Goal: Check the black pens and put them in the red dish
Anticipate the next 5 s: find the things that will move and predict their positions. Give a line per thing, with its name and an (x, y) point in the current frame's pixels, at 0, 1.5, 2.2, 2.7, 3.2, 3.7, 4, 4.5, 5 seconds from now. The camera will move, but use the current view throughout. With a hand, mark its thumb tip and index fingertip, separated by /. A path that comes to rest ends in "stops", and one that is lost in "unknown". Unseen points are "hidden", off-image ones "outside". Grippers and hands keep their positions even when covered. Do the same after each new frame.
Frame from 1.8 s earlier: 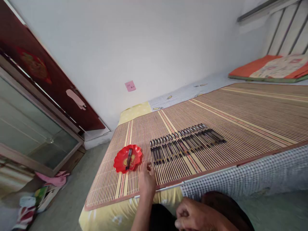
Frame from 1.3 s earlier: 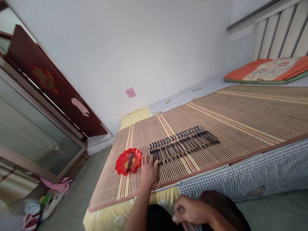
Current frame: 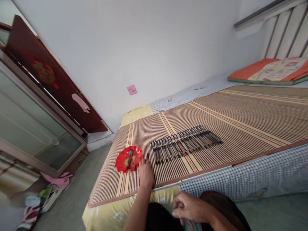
black gel pen: hidden (147, 146) (150, 151) (148, 148) (148, 148) (147, 148) (147, 148) (146, 146) (144, 146)
thin pen refill with metal tip: hidden hidden (157, 137) (161, 129) (159, 132) (159, 131) (159, 131) (157, 132) hidden
right hand: (174, 216)/(178, 216) (146, 132)/(148, 136) (157, 128)/(159, 131) (168, 120)/(169, 121) (164, 122)/(165, 123) (164, 122)/(165, 122) (164, 121)/(164, 122) (160, 125)/(159, 124) (147, 136)/(144, 136)

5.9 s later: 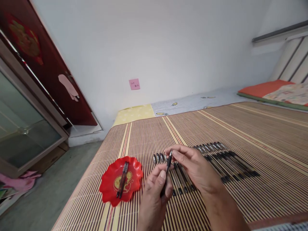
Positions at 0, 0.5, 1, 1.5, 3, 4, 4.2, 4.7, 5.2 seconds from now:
black gel pen: (167, 172) (167, 171) (167, 169) (168, 171) (169, 173) (129, 169) (122, 170) (118, 171) (130, 167)
clear and black pen cap: (155, 159) (155, 159) (155, 159) (155, 159) (155, 159) (155, 159) (155, 159) (152, 158) (150, 155)
left hand: (164, 170)/(169, 168) (166, 170)/(167, 166) (166, 169)/(169, 166) (167, 169)/(169, 167) (168, 171)/(177, 178) (132, 166)/(132, 162) (125, 167)/(125, 162) (119, 168)/(121, 161) (131, 167)/(131, 160)
right hand: (171, 150)/(165, 152) (171, 149)/(165, 151) (171, 152)/(166, 153) (170, 151)/(169, 157) (171, 150)/(167, 156) (173, 146)/(166, 140) (164, 150)/(159, 150) (153, 159)/(153, 159) (151, 161)/(149, 158)

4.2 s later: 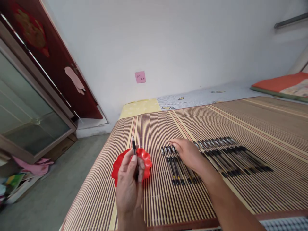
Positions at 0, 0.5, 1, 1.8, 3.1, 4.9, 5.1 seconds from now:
black gel pen: (135, 158) (131, 158) (142, 156) (176, 159) (179, 159) (153, 157) (146, 161)
clear and black pen cap: (163, 151) (160, 150) (159, 146) (195, 138) (183, 147) (156, 147) (149, 152)
left hand: (137, 155)/(137, 150) (132, 156)/(133, 150) (143, 155)/(142, 149) (179, 161)/(178, 154) (180, 160)/(179, 163) (159, 168)/(157, 169) unknown
right hand: (173, 142)/(167, 142) (161, 150)/(160, 151) (160, 152)/(157, 149) (196, 138)/(191, 130) (185, 148)/(177, 140) (177, 149)/(173, 142) (179, 147)/(175, 144)

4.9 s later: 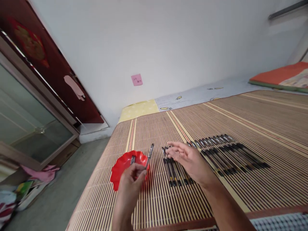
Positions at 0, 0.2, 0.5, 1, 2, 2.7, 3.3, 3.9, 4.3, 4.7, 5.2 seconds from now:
black gel pen: (148, 160) (143, 164) (137, 168) (135, 168) (132, 169) stops
black gel pen: (168, 173) (168, 173) (168, 173) (168, 173) (168, 173) (168, 173) (168, 173) (167, 171) (163, 171) (157, 170) (161, 165)
clear and black pen cap: (151, 150) (145, 156) (138, 162) (135, 162) (132, 162) stops
right hand: (169, 152)/(167, 144) (172, 150)/(170, 146) (171, 151)/(169, 148) (173, 151)/(171, 150) (176, 150)/(173, 148) (185, 142)/(181, 142) (187, 142)/(183, 142) (186, 142)/(182, 143) (183, 145)/(179, 145) (181, 145)/(178, 146) (179, 146)/(175, 147)

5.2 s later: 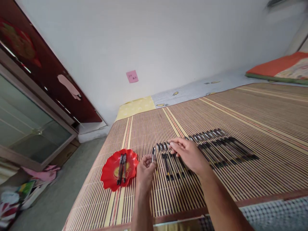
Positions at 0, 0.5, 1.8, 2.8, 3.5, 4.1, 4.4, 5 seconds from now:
black gel pen: (153, 160) (160, 158) (159, 161) (160, 160) (160, 159) (167, 160) (168, 158) (169, 157)
left hand: (156, 159)/(154, 157) (166, 159)/(163, 157) (163, 162)/(165, 158) (161, 159)/(167, 156) (163, 159)/(165, 152) (169, 160)/(170, 155) stops
right hand: (169, 142)/(166, 142) (163, 146)/(164, 148) (193, 128)/(190, 126) (171, 140)/(164, 138) (165, 147)/(162, 151) (171, 141)/(167, 144) (173, 138)/(167, 141) (173, 141)/(169, 141)

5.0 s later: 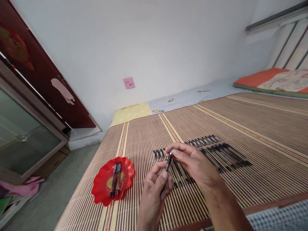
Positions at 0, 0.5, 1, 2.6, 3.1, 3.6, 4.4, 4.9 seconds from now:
black gel pen: (167, 168) (167, 169) (167, 170) (103, 170) (114, 167) (147, 165) (165, 164) (164, 165)
clear and black pen cap: (155, 155) (155, 155) (155, 155) (153, 152) (145, 162) (172, 142) (173, 149) (169, 153)
left hand: (168, 170)/(169, 165) (167, 170)/(169, 164) (168, 170)/(168, 165) (106, 169)/(105, 162) (114, 168)/(113, 159) (149, 167)/(149, 159) (165, 170)/(164, 161) (166, 168)/(165, 163)
right hand: (171, 150)/(166, 150) (170, 152)/(167, 153) (170, 150)/(170, 154) (149, 154)/(153, 153) (146, 163)/(145, 164) (173, 140)/(171, 138) (171, 147)/(166, 143) (168, 151)/(162, 148)

